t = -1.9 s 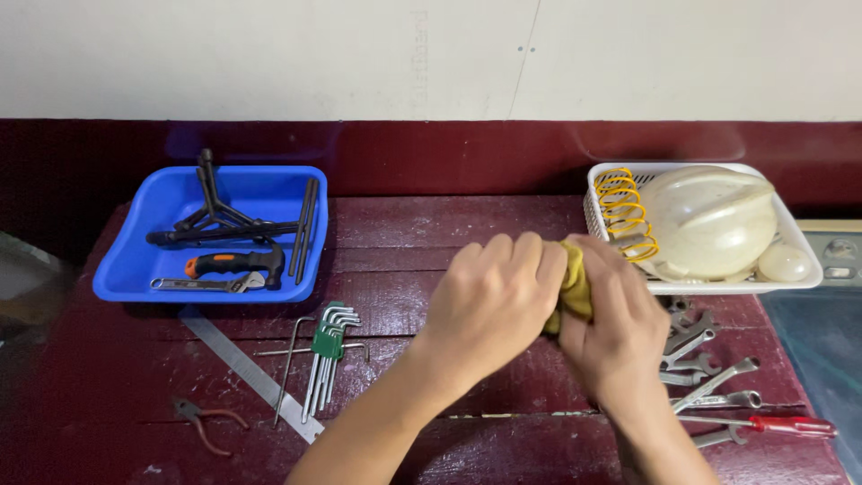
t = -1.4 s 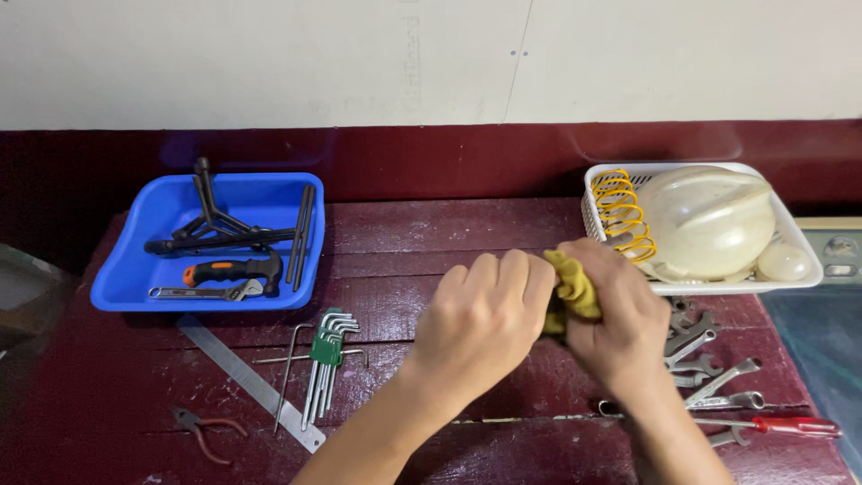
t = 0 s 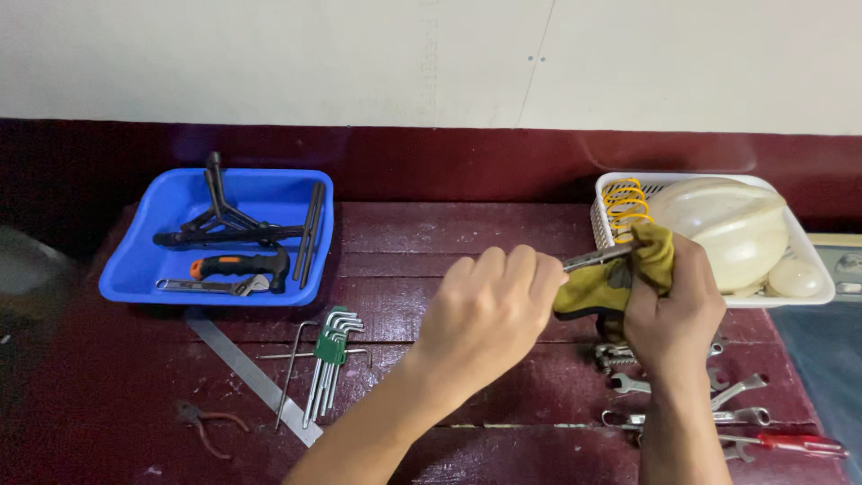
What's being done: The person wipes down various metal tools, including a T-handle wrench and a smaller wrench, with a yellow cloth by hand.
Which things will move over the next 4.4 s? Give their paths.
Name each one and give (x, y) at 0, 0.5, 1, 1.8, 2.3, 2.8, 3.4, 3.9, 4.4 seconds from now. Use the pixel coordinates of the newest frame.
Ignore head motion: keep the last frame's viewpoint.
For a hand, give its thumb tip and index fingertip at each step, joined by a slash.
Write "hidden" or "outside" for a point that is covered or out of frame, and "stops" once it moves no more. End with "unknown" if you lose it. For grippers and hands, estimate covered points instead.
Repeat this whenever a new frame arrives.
metal T-handle wrench: (576, 263) (594, 280) (546, 254) (541, 265) (561, 276) (564, 279) (534, 260) (555, 281) (577, 295)
yellow cloth with dark trim: (609, 283) (479, 407) (469, 396) (483, 378) (472, 405) (468, 412) (472, 381) (470, 410) (479, 406)
left hand: (552, 272)/(527, 286) (571, 298)/(548, 297) (526, 267)/(501, 276) (522, 277)/(499, 283) (542, 286)/(518, 291) (545, 286)/(518, 294) (522, 274)/(493, 286) (540, 288)/(513, 297) (563, 306)/(534, 310)
right hand: (642, 266)/(653, 230) (489, 357)/(487, 328) (476, 346)/(474, 309) (497, 328)/(493, 302) (492, 348)/(484, 328) (478, 353)/(474, 336) (487, 334)/(486, 310) (475, 349)/(467, 332) (468, 355)/(466, 336)

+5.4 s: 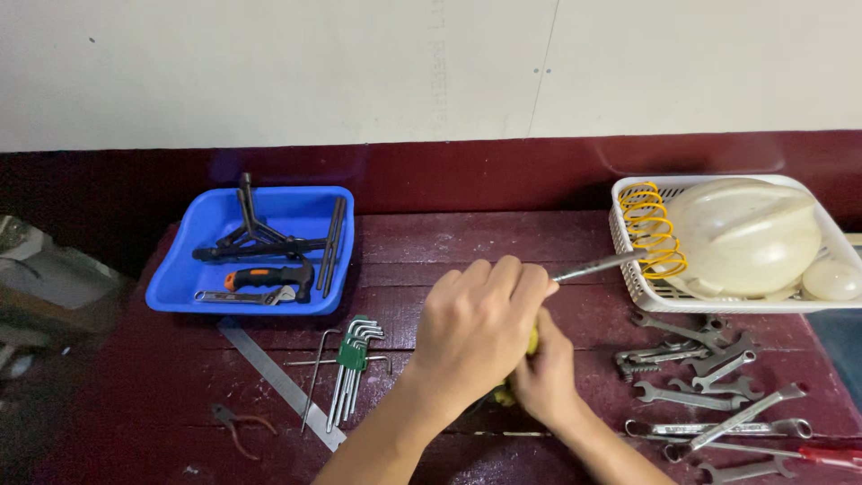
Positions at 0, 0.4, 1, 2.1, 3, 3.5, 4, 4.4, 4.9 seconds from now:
metal T-handle wrench: (566, 275) (578, 287) (579, 278) (577, 279) (558, 276) (585, 289) (596, 294) (569, 282) (548, 279)
yellow cloth with dark trim: (516, 375) (537, 365) (542, 353) (531, 363) (513, 380) (510, 410) (513, 412) (511, 384) (519, 360)
left hand: (550, 288)/(528, 294) (563, 295)/(537, 302) (560, 292)/(537, 298) (558, 291)/(534, 299) (543, 286)/(520, 296) (569, 301)/(544, 307) (580, 305)/(553, 309) (551, 294)/(526, 298) (527, 290)/(507, 299)
right hand: (509, 336)/(513, 315) (524, 336)/(529, 311) (534, 323)/(534, 305) (520, 330)/(524, 312) (522, 334)/(518, 306) (509, 349)/(508, 324) (497, 354)/(495, 333) (515, 336)/(516, 318) (529, 321)/(527, 302)

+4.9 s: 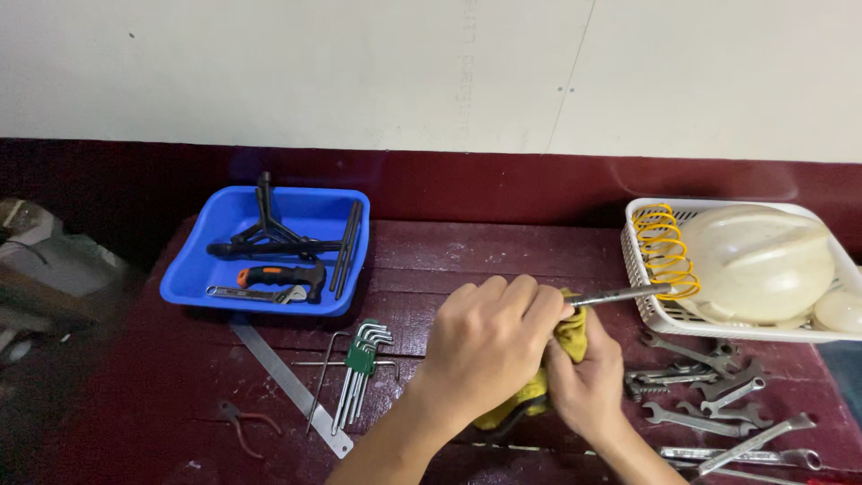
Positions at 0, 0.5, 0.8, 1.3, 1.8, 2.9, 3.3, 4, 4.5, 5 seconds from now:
metal T-handle wrench: (580, 299) (578, 307) (582, 296) (600, 307) (599, 314) (571, 290) (583, 297) (596, 303) (608, 315) (624, 325)
yellow cloth with dark trim: (539, 377) (543, 383) (505, 411) (516, 414) (507, 421) (498, 408) (540, 373) (540, 388) (546, 397) (529, 430)
left hand: (558, 309)/(538, 316) (559, 311)/(537, 318) (570, 309)/(539, 316) (586, 323)/(558, 325) (587, 325)/(554, 329) (562, 296)/(532, 306) (562, 308)/(541, 311) (573, 314)/(556, 316) (589, 326)/(568, 324) (611, 335)/(578, 333)
right hand: (549, 339)/(549, 320) (563, 335)/(562, 319) (518, 364)/(514, 344) (518, 360)/(515, 345) (516, 363)/(511, 351) (507, 362)/(505, 339) (547, 342)/(545, 324) (546, 340)/(547, 319) (566, 339)/(564, 329) (514, 362)/(515, 347)

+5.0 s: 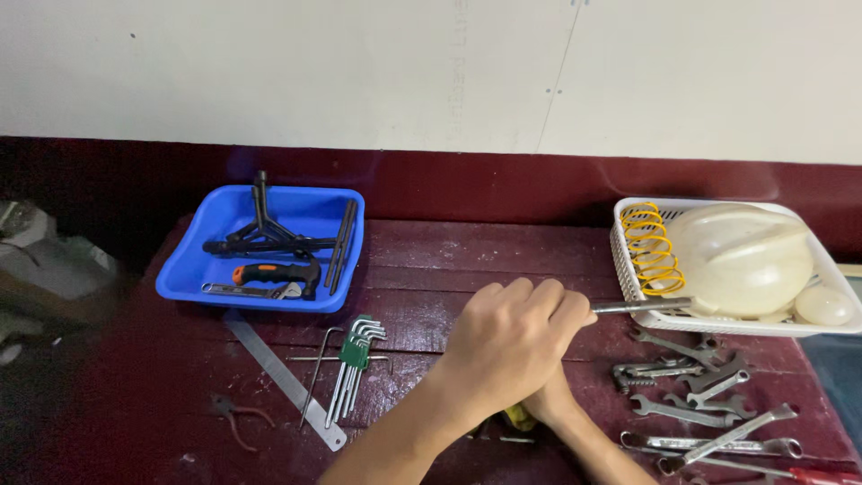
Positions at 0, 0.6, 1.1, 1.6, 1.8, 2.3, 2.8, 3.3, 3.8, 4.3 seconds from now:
metal T-handle wrench: (602, 309) (508, 316) (485, 335) (533, 356) (532, 344) (531, 336) (522, 324) (527, 329) (524, 325) (537, 253)
yellow cloth with dark trim: (515, 418) (609, 330) (649, 347) (570, 402) (628, 393) (590, 371) (576, 351) (579, 364) (576, 358) (580, 295)
left hand: (590, 319)/(559, 316) (437, 322)/(447, 330) (366, 333)/(401, 342) (465, 348)/(489, 360) (438, 335)/(466, 348) (450, 337)/(473, 350) (450, 334)/(468, 351) (456, 338)/(476, 350) (444, 326)/(462, 341) (450, 244)/(459, 264)
right hand: (501, 353)/(501, 338) (611, 330)/(613, 299) (679, 307)/(675, 299) (617, 351)/(591, 335) (692, 343)/(652, 329) (637, 329)/(605, 315) (596, 323)/(568, 314) (597, 327)/(581, 319) (592, 319)/(573, 311) (612, 252)/(578, 250)

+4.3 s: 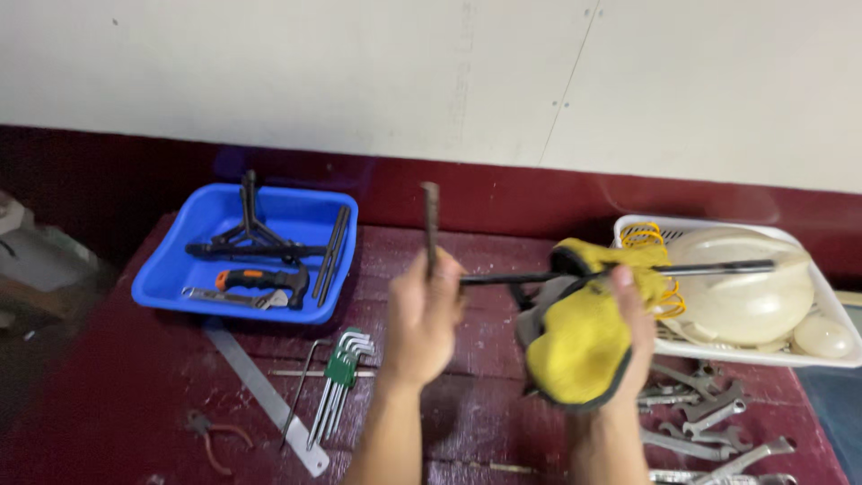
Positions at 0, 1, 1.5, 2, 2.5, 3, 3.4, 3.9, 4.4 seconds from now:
metal T-handle wrench: (545, 278) (557, 230) (492, 232) (509, 232) (502, 232) (508, 225) (516, 218) (516, 219) (508, 223)
yellow cloth with dark trim: (586, 321) (501, 294) (528, 279) (568, 274) (540, 279) (523, 264) (583, 253) (611, 258) (615, 260)
left hand: (453, 264)/(461, 284) (474, 231)/(471, 248) (424, 220)/(427, 250) (443, 225)/(444, 250) (454, 215)/(458, 245) (450, 212)/(455, 240) (422, 204)/(432, 228) (416, 203)/(428, 230) (415, 208)/(427, 231)
right hand: (622, 277)/(586, 273) (526, 244)/(511, 243) (558, 227)/(542, 224) (578, 231)/(560, 249) (571, 228)/(552, 229) (551, 221)/(530, 223) (619, 207)/(594, 210) (643, 212)/(612, 211) (643, 209)/(619, 219)

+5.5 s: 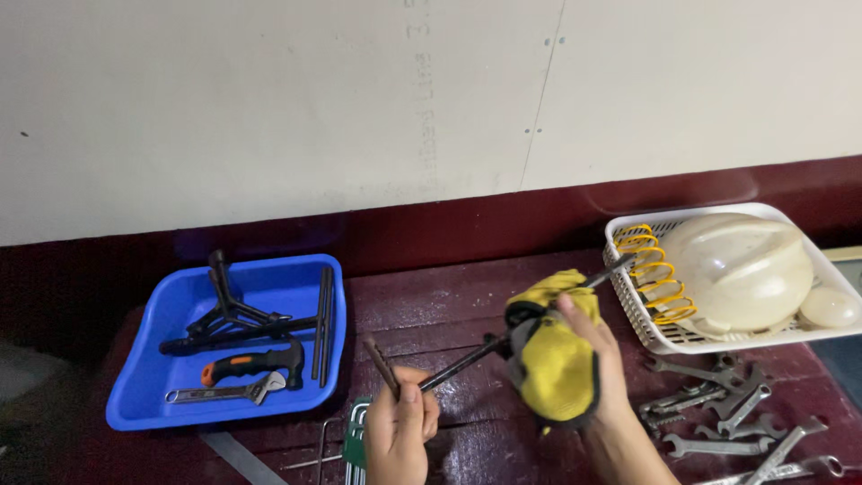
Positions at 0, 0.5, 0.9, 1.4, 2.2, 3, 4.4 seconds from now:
metal T-handle wrench: (485, 350) (522, 412) (567, 408) (564, 396) (513, 386) (428, 404) (544, 307)
yellow cloth with dark trim: (552, 350) (600, 437) (531, 459) (517, 447) (574, 405) (595, 387) (490, 426)
left hand: (409, 384)/(431, 384) (444, 426)/(460, 442) (476, 429)/(487, 440) (473, 410)/(481, 423) (431, 402)/(450, 419) (373, 416)/(366, 422) (525, 323)/(511, 318)
right hand: (569, 301)/(542, 296) (613, 398)/(582, 394) (555, 426)/(535, 423) (546, 409)/(526, 402) (601, 370)/(571, 375) (622, 360)/(608, 334) (496, 383)/(495, 358)

